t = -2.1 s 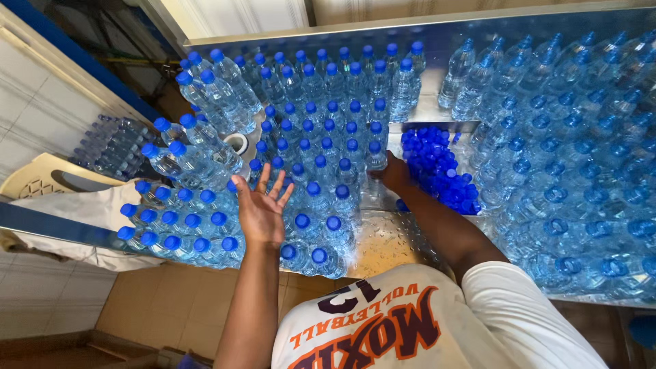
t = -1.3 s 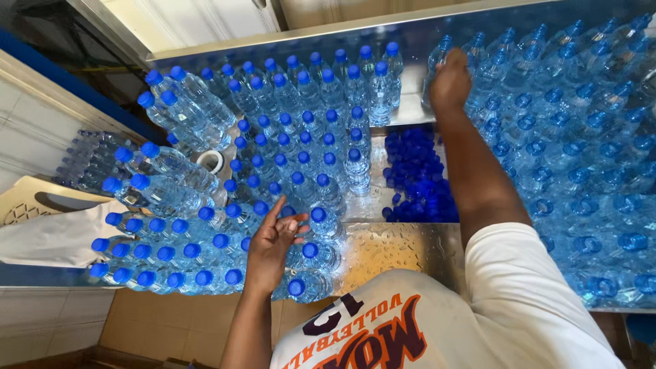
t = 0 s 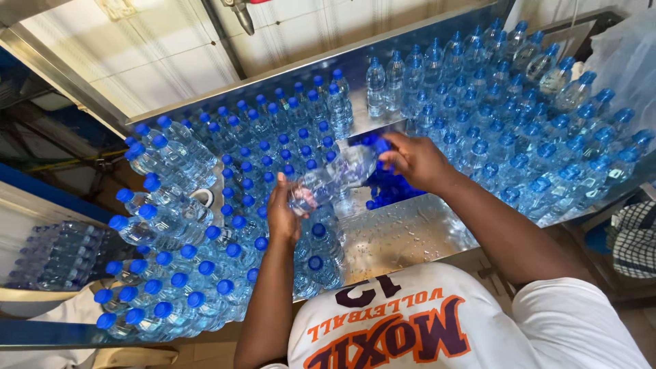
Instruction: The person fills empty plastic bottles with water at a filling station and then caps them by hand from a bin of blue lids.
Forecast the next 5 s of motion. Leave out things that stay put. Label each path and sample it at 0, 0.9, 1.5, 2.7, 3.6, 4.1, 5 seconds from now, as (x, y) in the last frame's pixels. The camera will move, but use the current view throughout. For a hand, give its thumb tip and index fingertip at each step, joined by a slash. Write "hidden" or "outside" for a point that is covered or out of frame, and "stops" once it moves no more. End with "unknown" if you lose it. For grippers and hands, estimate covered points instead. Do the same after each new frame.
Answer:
clear plastic water bottle: (336, 176) (339, 186) (374, 166) (340, 198) stops
clear plastic water bottle: (376, 88) (376, 88) (376, 88) (376, 88) (372, 96) (376, 100) (401, 234)
blue bottle cap: (382, 147) (387, 166) (399, 129) (332, 182) stops
left hand: (280, 173)/(295, 185) (284, 183)/(291, 185) (348, 208)/(315, 166) (296, 197)/(247, 190) (311, 227)/(272, 190) (330, 228)/(296, 188) (420, 238)/(398, 215)
right hand: (382, 156)/(381, 142) (389, 172)/(386, 160) (384, 128)/(391, 130) (369, 203)/(367, 203) (358, 78)/(366, 71) (370, 84)/(370, 78) (393, 214)/(402, 210)

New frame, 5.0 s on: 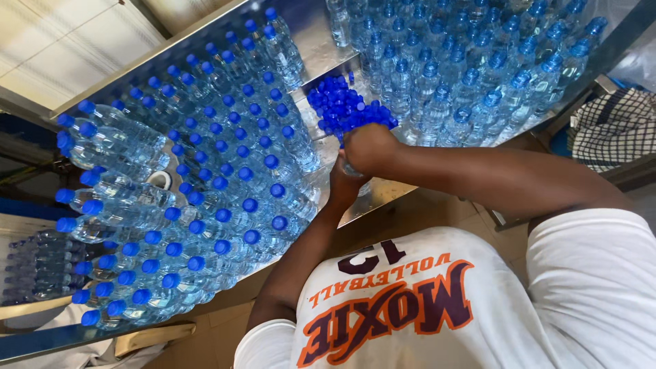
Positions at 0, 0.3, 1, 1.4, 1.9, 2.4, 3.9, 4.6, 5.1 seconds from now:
clear plastic water bottle: (355, 169) (363, 158) (361, 165) (359, 162) (362, 166) (348, 138) (332, 122) (311, 172) (311, 172)
blue bottle cap: hidden hidden hidden hidden hidden (392, 97) (366, 69) (295, 148) (295, 148)
left hand: (378, 170)/(355, 152) (376, 175)/(353, 155) (370, 177)/(349, 161) (364, 180)/(342, 162) (381, 176)/(355, 156) (279, 155)/(315, 145) (281, 149)/(245, 134) (276, 146)/(249, 131) (274, 137)/(254, 123)
right hand: (346, 151)/(355, 146) (332, 146)/(334, 142) (312, 164)/(314, 165) (317, 158)/(311, 147) (349, 165)/(335, 153) (374, 95)/(362, 95) (341, 102)/(347, 96) (336, 146)/(327, 142) (332, 145)/(332, 139)

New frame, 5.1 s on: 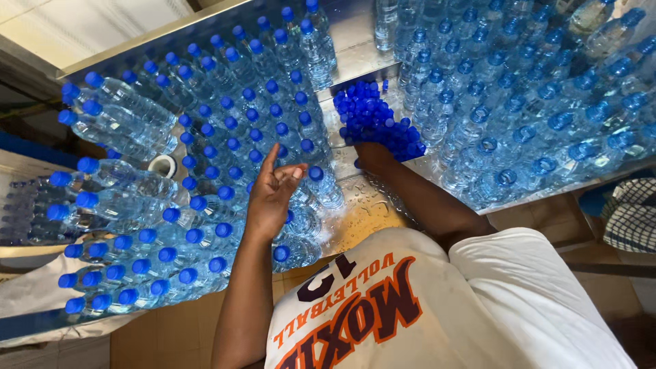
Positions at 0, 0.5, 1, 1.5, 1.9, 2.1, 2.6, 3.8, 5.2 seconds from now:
clear plastic water bottle: hidden (489, 192) (475, 200) (376, 202) (318, 187) (321, 200) (320, 212) (328, 217) (328, 217)
blue bottle cap: hidden (417, 145) (436, 167) (467, 204) (384, 165) hidden hidden (316, 207) (316, 207)
left hand: (297, 172)/(276, 145) (323, 175)/(308, 139) (329, 200)/(317, 160) (292, 190)/(305, 162) (246, 180)/(274, 180) (262, 185)/(278, 191) (249, 202)/(263, 204) (323, 224)/(320, 205) (314, 207)/(318, 168)
right hand: (355, 161)/(355, 154) (412, 146)/(420, 140) (483, 166)/(503, 158) (457, 177)/(448, 163) (385, 169)/(384, 140) (377, 202)/(367, 172) (396, 190)/(388, 189) (362, 164)/(363, 166) (473, 172)/(465, 161)

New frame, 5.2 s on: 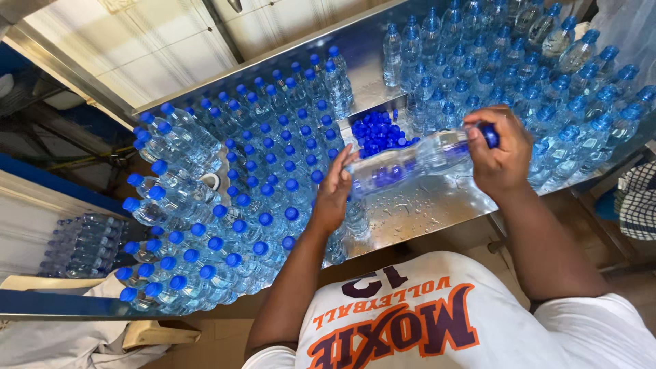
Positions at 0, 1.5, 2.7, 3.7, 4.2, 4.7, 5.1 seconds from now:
clear plastic water bottle: (412, 162) (370, 243) (354, 239) stops
clear plastic water bottle: hidden hidden hidden (458, 146) (389, 138) (376, 139) (386, 124)
blue bottle cap: (488, 134) (371, 228) hidden (344, 224) stops
blue bottle cap: hidden hidden hidden hidden (449, 115) (439, 73) (433, 47)
left hand: (349, 171)/(351, 145) (340, 262)/(340, 216) (355, 252)/(350, 219) (359, 177)/(345, 151) (348, 155)/(334, 135) (306, 153)/(314, 147) (303, 147)/(309, 142)
right hand: (476, 127)/(469, 123) (361, 236)/(371, 216) (371, 164)/(375, 164) (449, 124)/(456, 124) (429, 90)/(413, 100) (424, 96)/(428, 121) (423, 83)/(423, 111)

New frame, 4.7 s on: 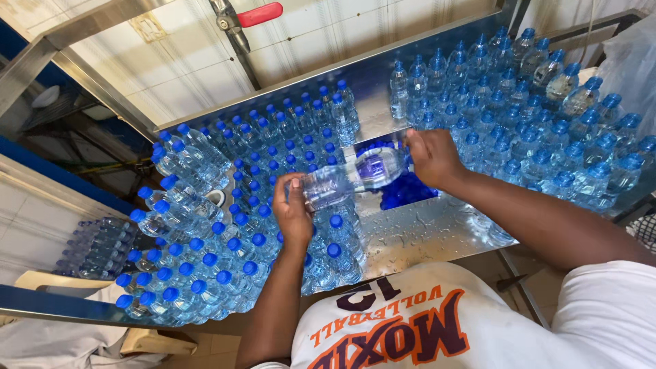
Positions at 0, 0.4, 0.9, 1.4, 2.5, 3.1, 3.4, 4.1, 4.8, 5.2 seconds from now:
clear plastic water bottle: (351, 176) (357, 166) (386, 110) (368, 98) (363, 101) stops
clear plastic water bottle: hidden hidden hidden hidden (443, 155) (406, 159) (347, 187) (350, 177) (333, 119) (388, 97)
blue bottle cap: (417, 121) (415, 97) (414, 72) (366, 79) (360, 79) stops
blue bottle cap: hidden hidden hidden hidden hidden (440, 152) hidden hidden (369, 68) (390, 78)
left hand: (299, 180)/(307, 176) (296, 175)/(303, 171) (357, 155)/(316, 142) (279, 178)/(286, 183) (384, 222)/(384, 190) (308, 188)/(316, 179) (314, 185)/(308, 172) (305, 181)/(314, 184) (296, 168)/(277, 159) (362, 205)/(336, 173)
right hand: (413, 136)/(418, 158) (411, 124)/(412, 149) (369, 133)/(370, 127) (358, 117)/(376, 101) (444, 144)/(445, 138) (434, 147)/(437, 136) (408, 137)/(396, 137) (387, 142)/(388, 135) (405, 83)/(347, 96) (376, 119)/(397, 102)

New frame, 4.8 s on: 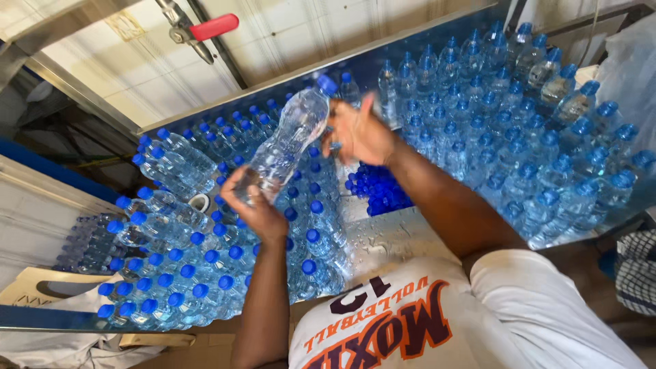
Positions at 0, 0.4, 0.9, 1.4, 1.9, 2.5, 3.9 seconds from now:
clear plastic water bottle: (287, 141) (374, 98) (369, 88) (372, 93) stops
clear plastic water bottle: hidden hidden hidden hidden (418, 145) (429, 160) (323, 170)
blue bottle cap: (326, 85) (376, 76) (365, 67) stops
left hand: (259, 186)/(244, 173) (340, 215)/(315, 180) (347, 227)/(330, 194) (350, 227)/(333, 196) (349, 239)/(339, 197) (344, 248)/(333, 207) (276, 176)/(280, 170)
right hand: (377, 92)/(318, 105) (364, 118)/(386, 99) (367, 114)/(378, 103) (346, 194)/(344, 185) (415, 137)/(424, 126) (436, 149)/(436, 145) (368, 144)/(366, 134)

